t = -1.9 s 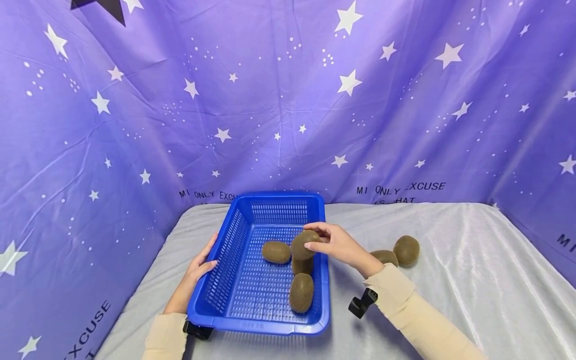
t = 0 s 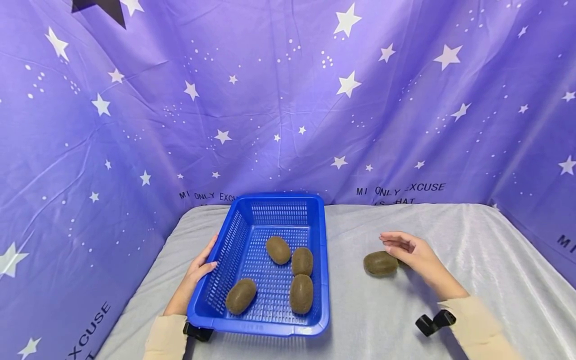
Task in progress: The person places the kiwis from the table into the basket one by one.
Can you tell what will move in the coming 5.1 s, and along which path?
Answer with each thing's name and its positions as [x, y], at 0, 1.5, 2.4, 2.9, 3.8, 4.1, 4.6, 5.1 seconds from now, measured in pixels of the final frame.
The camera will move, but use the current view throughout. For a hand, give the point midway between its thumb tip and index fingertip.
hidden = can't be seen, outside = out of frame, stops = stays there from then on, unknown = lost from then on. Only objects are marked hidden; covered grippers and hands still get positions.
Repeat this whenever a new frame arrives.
brown kiwi: [404, 254] [407, 251] [407, 252] [411, 246] [392, 241] [381, 241] [360, 242] [339, 247]
right hand: [389, 243] [413, 247] [411, 248] [416, 243] [397, 238] [385, 239] [364, 240] [341, 245]

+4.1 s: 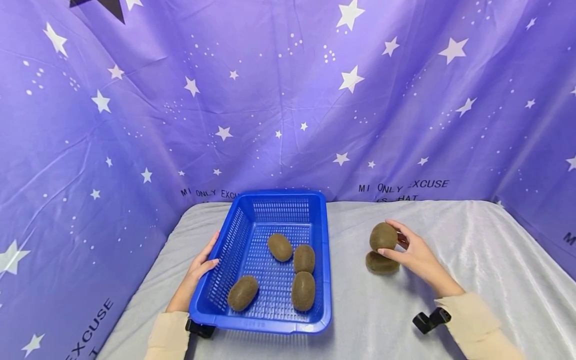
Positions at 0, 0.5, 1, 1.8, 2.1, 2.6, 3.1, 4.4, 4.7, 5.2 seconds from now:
brown kiwi: [383, 238] [362, 239] [341, 244] [313, 261] [309, 266] [309, 274] stops
right hand: [387, 236] [366, 237] [344, 243] [314, 260] [309, 265] [309, 273] [328, 263] [383, 251] [385, 254] [384, 260]

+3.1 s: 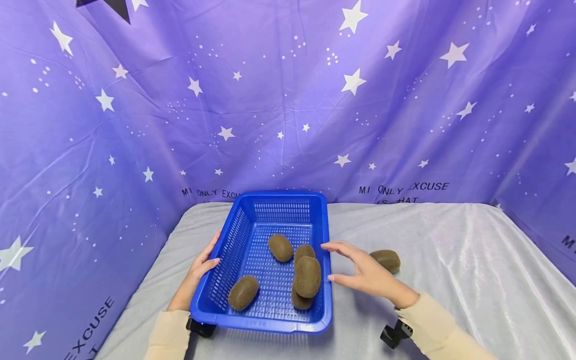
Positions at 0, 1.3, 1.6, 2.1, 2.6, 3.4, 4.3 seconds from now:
brown kiwi: [383, 262] [383, 262] [384, 262] [383, 262] [383, 261] [363, 236] [322, 230]
right hand: [329, 263] [383, 252] [385, 255] [384, 261] [383, 261] [363, 235] [321, 229]

